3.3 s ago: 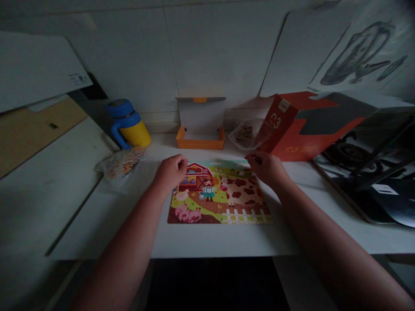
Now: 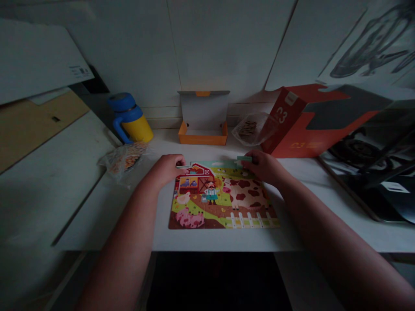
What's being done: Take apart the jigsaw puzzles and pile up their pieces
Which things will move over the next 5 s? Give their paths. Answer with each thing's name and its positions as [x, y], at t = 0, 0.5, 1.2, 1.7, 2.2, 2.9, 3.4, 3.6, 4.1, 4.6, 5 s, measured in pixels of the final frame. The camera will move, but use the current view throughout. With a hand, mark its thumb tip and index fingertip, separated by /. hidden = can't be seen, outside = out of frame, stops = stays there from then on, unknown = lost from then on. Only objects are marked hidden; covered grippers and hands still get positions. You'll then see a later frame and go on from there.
stack of pale green puzzle pieces: [245, 159] [241, 161] [239, 162] [240, 160] [233, 164] [227, 164] [232, 159] [234, 158] [226, 163] [226, 169] [226, 169]
left hand: [186, 171]/[184, 169] [195, 168]/[192, 163] [199, 172]/[194, 164] [198, 171]/[195, 164] [204, 162]/[201, 162] [211, 175]/[207, 165] [210, 164]/[206, 160] [205, 155]/[205, 153] [218, 162]/[224, 157] [223, 164]/[228, 161] [224, 165]/[229, 158]
right hand: [242, 163]/[245, 163] [238, 164]/[240, 160] [234, 169]/[238, 159] [236, 164]/[236, 160] [227, 166]/[227, 164] [221, 172]/[226, 161] [227, 164]/[229, 161] [229, 162]/[229, 162] [222, 169]/[230, 159] [220, 177]/[220, 169] [220, 174]/[219, 166]

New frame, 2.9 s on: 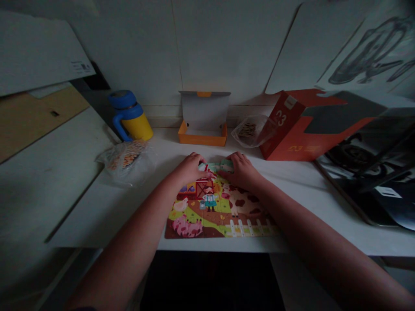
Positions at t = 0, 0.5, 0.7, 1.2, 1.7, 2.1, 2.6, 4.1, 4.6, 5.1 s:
farm jigsaw puzzle: [220, 201] [220, 201] [220, 201] [220, 201] [220, 201] [220, 201] [220, 201] [219, 188] stops
stack of pale green puzzle pieces: [226, 164] [231, 160] [232, 159] [225, 164] [225, 169] [225, 169] [238, 191] [234, 196] [238, 177] [251, 164]
left hand: [210, 175]/[205, 165] [209, 164]/[205, 160] [204, 155]/[204, 153] [217, 162]/[223, 157] [222, 164]/[226, 161] [223, 165]/[228, 158] [201, 159]/[202, 154] [190, 174]/[181, 166] [185, 173]/[180, 162] [184, 176]/[179, 166]
right hand: [220, 172]/[225, 161] [225, 165]/[228, 162] [228, 163]/[228, 162] [221, 169]/[228, 159] [219, 178]/[219, 169] [219, 174]/[218, 166] [236, 195]/[233, 192] [232, 201]/[225, 194] [236, 178]/[235, 176] [244, 168]/[248, 166]

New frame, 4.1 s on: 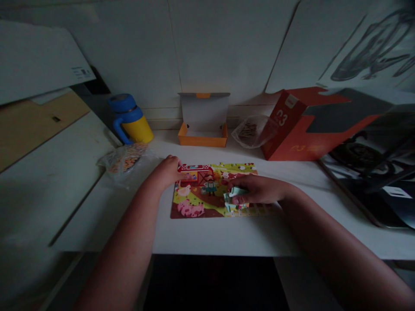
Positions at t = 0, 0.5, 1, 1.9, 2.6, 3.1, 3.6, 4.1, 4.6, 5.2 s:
farm jigsaw puzzle: [220, 190] [221, 191] [221, 191] [222, 193] [225, 204] stops
stack of pale green puzzle pieces: [235, 199] [239, 179] [252, 165] [247, 161] [244, 158] stops
left hand: [191, 176]/[182, 168] [185, 175]/[181, 164] [185, 178]/[180, 168] [203, 194]/[206, 172] [206, 202]/[209, 178] [206, 202]/[209, 178] [192, 189]/[191, 169] [187, 192]/[185, 174] [190, 178]/[185, 174] [193, 179]/[187, 173]
right hand: [234, 203]/[226, 196] [237, 180]/[236, 177] [245, 169]/[249, 166] [242, 159]/[247, 158] [247, 153]/[253, 152] [243, 161]/[250, 152] [252, 178]/[256, 168] [257, 198]/[258, 181] [252, 190]/[253, 179] [251, 188]/[249, 178]

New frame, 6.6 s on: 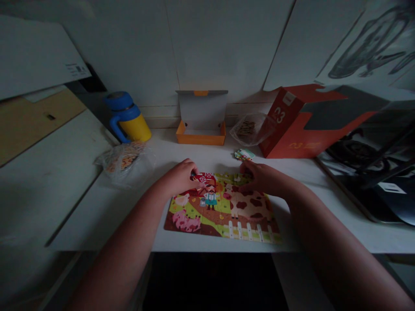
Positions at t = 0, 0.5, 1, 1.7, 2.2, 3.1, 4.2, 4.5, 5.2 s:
stack of lime and red puzzle pieces: [244, 178] [243, 178] [244, 178] [233, 177] [233, 178] [230, 168] [248, 150] [247, 150] [244, 151]
left hand: [203, 185]/[198, 176] [197, 183]/[195, 173] [198, 184]/[195, 172] [212, 184]/[209, 176] [213, 187]/[210, 174] [221, 169]/[224, 169] [214, 170]/[215, 162] [213, 170]/[215, 165] [213, 170]/[215, 166]
right hand: [241, 189]/[242, 175] [241, 190]/[239, 175] [239, 188]/[239, 181] [230, 186]/[230, 174] [230, 188]/[231, 176] [223, 173]/[228, 165] [246, 150]/[256, 148] [246, 149]/[251, 151] [248, 150]/[252, 151]

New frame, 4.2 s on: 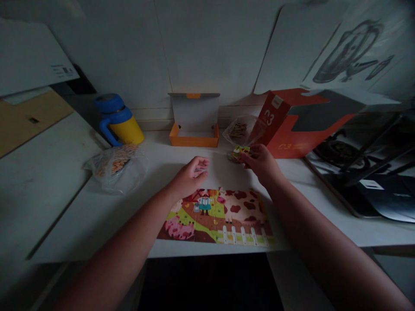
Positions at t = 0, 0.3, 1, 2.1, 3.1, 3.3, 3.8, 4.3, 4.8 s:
farm jigsaw puzzle: [216, 215] [216, 215] [216, 215] [216, 215] [212, 221] [215, 224] [218, 219] stops
stack of lime and red puzzle pieces: [241, 151] [240, 151] [237, 153] [230, 159] stops
pink pig puzzle pieces: hidden hidden hidden hidden hidden hidden [182, 217] [175, 217] [193, 239]
white fence puzzle pieces: hidden hidden hidden hidden hidden hidden [255, 217] [253, 212] [242, 223]
left hand: [207, 172]/[208, 164] [207, 172]/[208, 167] [207, 172]/[209, 168] [186, 163]/[188, 160] [168, 226]/[179, 207] [168, 227]/[181, 212] [167, 224]/[179, 213] [163, 220]/[179, 212] [185, 239]/[201, 230]
right hand: [239, 152]/[248, 150] [239, 150]/[243, 152] [241, 152]/[245, 152] [215, 217]/[214, 205] [277, 233]/[262, 216] [276, 227]/[258, 215] [268, 221]/[255, 216] [272, 220]/[255, 211] [250, 230]/[236, 214]

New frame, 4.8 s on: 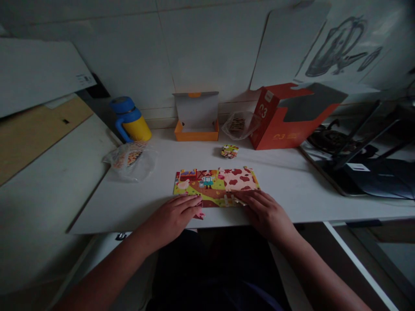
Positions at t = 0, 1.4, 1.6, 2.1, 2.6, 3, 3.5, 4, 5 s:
pink pig puzzle pieces: [198, 214] [180, 185] [188, 194] [196, 203] [198, 199] [198, 196] hidden hidden hidden
white fence puzzle pieces: [239, 200] [240, 202] [240, 202] [240, 202] [235, 199] [227, 200] [218, 200] [219, 197] [220, 187]
left hand: [191, 214]/[204, 207] [172, 190]/[182, 183] [179, 198]/[190, 189] [192, 208]/[196, 196] [189, 203]/[200, 196] [191, 198]/[199, 190] [204, 202]/[213, 193] [205, 201]/[213, 193] [208, 193]/[211, 190]
right hand: [246, 206]/[234, 193] [246, 206]/[236, 195] [246, 207]/[236, 195] [241, 207]/[235, 192] [242, 201]/[236, 199] [242, 192]/[235, 188] [233, 203]/[223, 197] [229, 203]/[224, 198] [230, 191]/[222, 186]

